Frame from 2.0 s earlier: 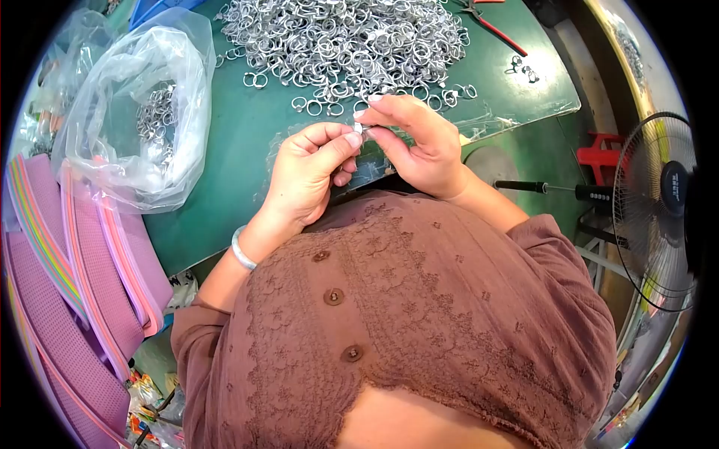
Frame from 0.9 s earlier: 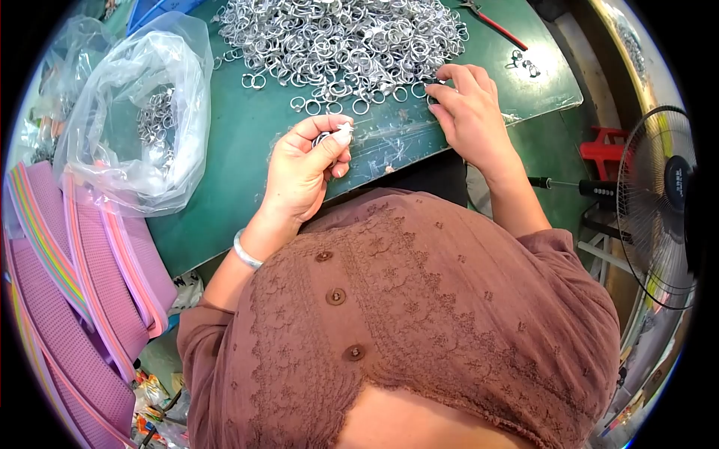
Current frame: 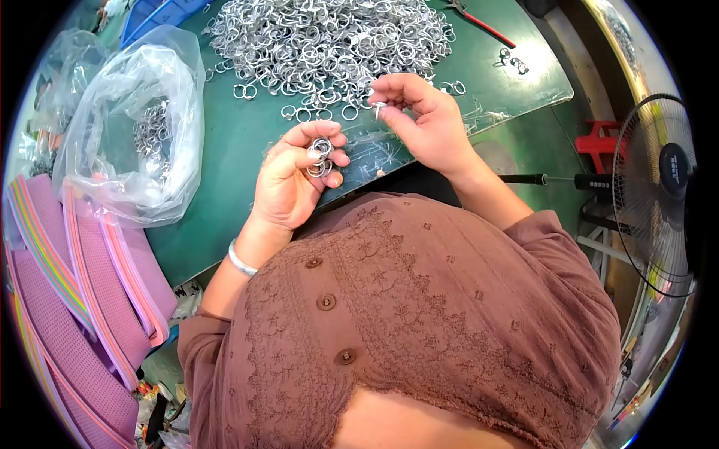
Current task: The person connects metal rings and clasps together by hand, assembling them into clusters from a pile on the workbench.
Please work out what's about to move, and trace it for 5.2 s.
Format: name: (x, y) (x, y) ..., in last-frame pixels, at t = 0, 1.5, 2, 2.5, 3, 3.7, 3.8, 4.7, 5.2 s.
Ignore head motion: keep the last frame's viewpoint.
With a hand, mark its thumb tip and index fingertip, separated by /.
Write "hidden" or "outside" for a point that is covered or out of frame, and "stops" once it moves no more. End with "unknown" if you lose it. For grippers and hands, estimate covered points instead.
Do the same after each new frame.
bunch of silver rings: (320, 158) (311, 152) (313, 151) (320, 157) (325, 170) (321, 170) (319, 170) (318, 169) (329, 173)
silver ring: (379, 109) (340, 129) (340, 136) hidden hidden hidden hidden hidden hidden
silver ring: hidden hidden hidden (381, 101) (363, 117) (331, 130) (330, 130) hidden hidden
silver ring: hidden hidden hidden hidden hidden hidden hidden (379, 100) (360, 121)
left hand: (315, 142)/(331, 126) (335, 142)/(338, 135) (337, 146)/(338, 135) (318, 153)/(329, 128) (338, 143)/(346, 135) (323, 132)/(338, 134) (323, 132)/(339, 136) (319, 142)/(332, 136) (340, 140)/(349, 129)
right hand: (382, 109)/(376, 85) (374, 122)/(370, 106) (429, 102)/(425, 88) (392, 109)/(393, 102) (379, 127)/(374, 126) (369, 128)/(362, 118) (378, 119)/(371, 109) (387, 107)/(386, 98) (369, 120)/(364, 120)

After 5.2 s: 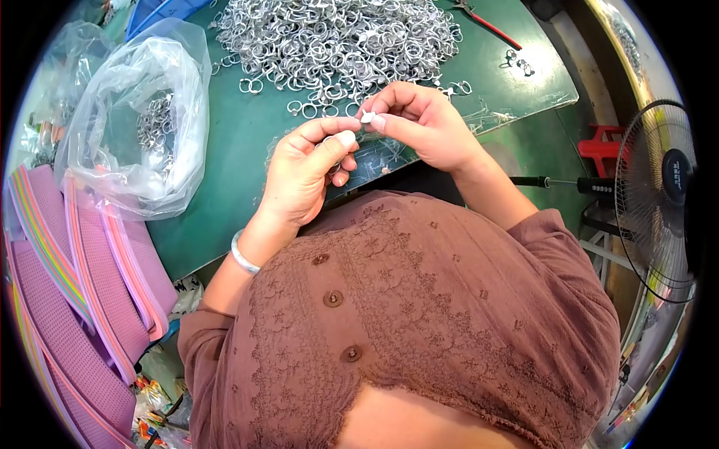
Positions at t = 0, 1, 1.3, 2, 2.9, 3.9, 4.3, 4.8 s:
bunch of silver rings: (335, 168) (324, 163) (321, 162) (323, 159) (327, 162) (318, 157) (317, 157) (324, 161)
silver ring: (367, 118) (336, 128) (331, 132) hidden hidden hidden hidden hidden
silver ring: hidden (370, 103) (369, 102) (361, 108) (348, 136) (330, 137) hidden hidden
left hand: (347, 136)/(356, 125) (323, 128)/(342, 130) (318, 132)/(342, 130) (321, 122)/(340, 123) (332, 129)/(341, 136) (318, 135)/(319, 137) (316, 130)/(331, 122) (329, 129)/(340, 127)
right hand: (376, 117)/(371, 116) (387, 106)/(379, 94) (379, 111)/(374, 96) (373, 112)/(372, 103) (365, 138)/(354, 130) (387, 100)/(384, 92) (369, 106)/(368, 99) (369, 102)/(370, 102)

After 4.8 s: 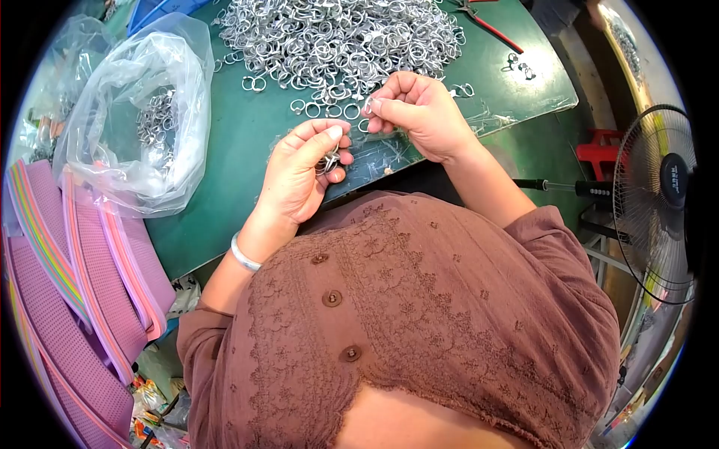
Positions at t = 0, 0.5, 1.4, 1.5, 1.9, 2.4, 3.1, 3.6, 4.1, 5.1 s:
bunch of silver rings: (328, 161) (333, 160) (330, 162) (324, 160) (318, 158) (318, 155) (334, 160) (338, 164) (332, 144) (269, 201)
silver ring: (370, 107) (360, 121) (343, 129) (337, 131) hidden hidden hidden hidden hidden hidden
silver ring: (365, 126) (365, 126) (365, 126) (365, 126) (370, 117) (371, 109) (362, 121) (354, 130) hidden hidden
left hand: (334, 128)/(344, 127) (339, 128)/(349, 127) (334, 130)/(336, 130) (329, 129)/(329, 130) (319, 128)/(319, 133) (315, 125)/(326, 122) (337, 129)/(346, 130) (345, 130)/(350, 132) (320, 116)/(342, 114) (267, 173)/(268, 162)
right hand: (375, 103)/(375, 102) (369, 122)/(366, 110) (380, 113)/(369, 87) (390, 106)/(382, 91) (378, 126)/(373, 118) (390, 105)/(375, 104) (372, 119)/(365, 122) (365, 134)/(358, 124) (460, 96)/(467, 81) (441, 108)/(459, 88)

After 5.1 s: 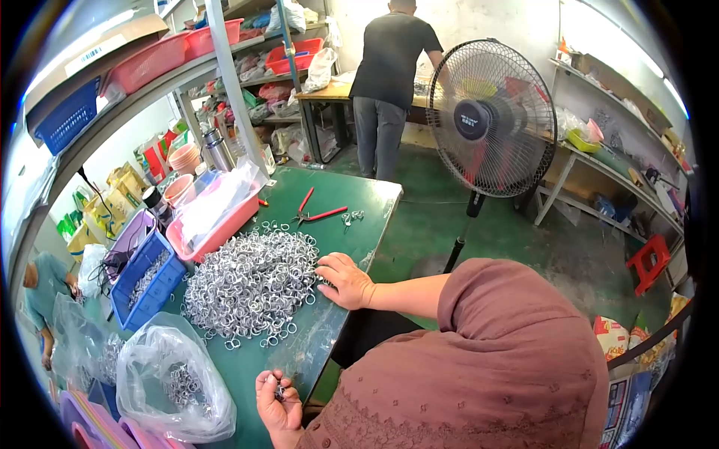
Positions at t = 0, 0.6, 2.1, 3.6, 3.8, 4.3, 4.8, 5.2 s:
bunch of silver rings: (279, 391) (268, 411) hidden hidden hidden hidden hidden hidden
silver ring: hidden hidden hidden (329, 264) (331, 264) (295, 309) (291, 316) (292, 315)
large clear bag of rings: (174, 382) (174, 382) (166, 379) (166, 363) stops
left hand: (267, 376)/(265, 372) (257, 397)/(257, 393) (215, 394)/(204, 387) (267, 355)/(257, 347) (274, 348)/(266, 340) (297, 325)/(291, 319) (294, 322)/(288, 320) (295, 320)/(297, 316)
right hand: (323, 288)/(320, 272) (321, 287)/(316, 273) (337, 299)/(316, 284) (326, 262)/(319, 258) (334, 265)/(328, 259) (300, 311)/(298, 306) (301, 316)/(297, 312) (301, 313)/(292, 308)

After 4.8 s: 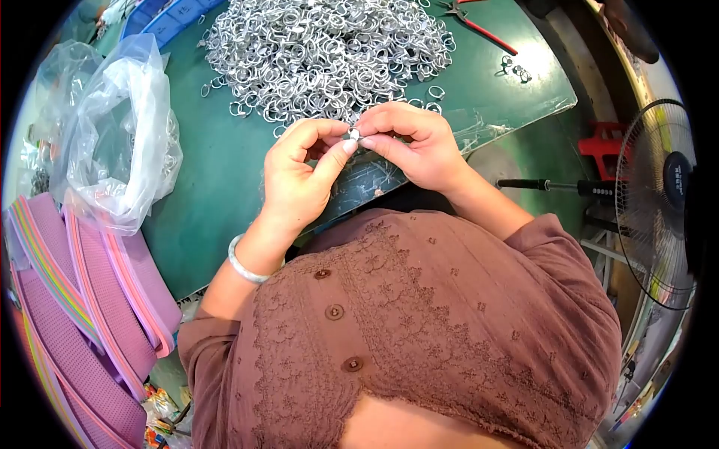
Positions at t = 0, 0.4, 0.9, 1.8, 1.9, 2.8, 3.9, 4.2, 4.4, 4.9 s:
silver ring: hidden hidden (393, 116) (390, 121) (383, 123) (365, 134) hidden hidden hidden hidden
silver ring: hidden hidden hidden hidden hidden hidden (407, 114) (387, 132) (379, 125) (371, 136)
small cluster of silver rings: hidden hidden hidden hidden hidden hidden (350, 156) (356, 162) (360, 167) (345, 147)
left hand: (350, 145)/(345, 134) (354, 142)/(362, 134) (345, 139)/(362, 130) (356, 146)/(367, 142) (358, 145)/(368, 144) (361, 141)/(366, 136) (359, 149)/(360, 134) (371, 142)/(378, 140) (375, 136)/(378, 142) (366, 141)/(371, 130)
right hand: (368, 143)/(367, 134) (373, 140)/(367, 127) (409, 114)/(403, 105) (397, 122)/(399, 111) (389, 131)/(390, 108) (409, 120)/(404, 99) (413, 117)/(406, 98) (398, 131)/(394, 110) (391, 140)/(382, 125) (417, 117)/(414, 96)

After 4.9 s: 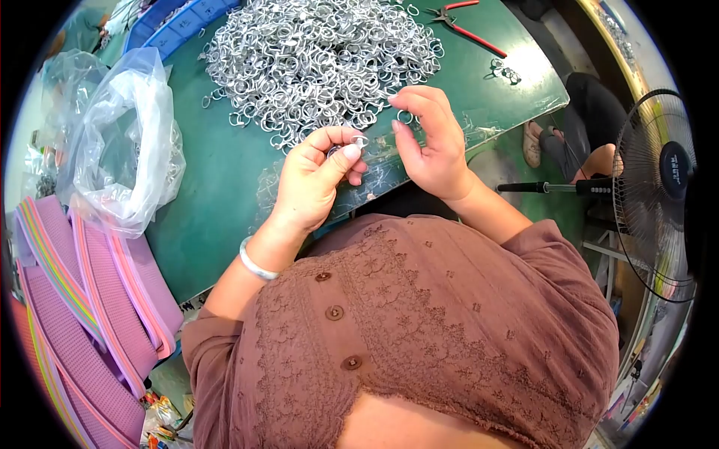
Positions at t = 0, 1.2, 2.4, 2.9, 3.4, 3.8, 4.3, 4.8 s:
small cluster of silver rings: (335, 153) (322, 153) (268, 117) (256, 112) stops
left hand: (355, 147)/(359, 136) (343, 150)/(344, 135) (278, 115)/(277, 109) (264, 112)/(264, 106) stops
right hand: (403, 122)/(397, 102) (362, 148)/(365, 142) outside outside outside outside outside outside

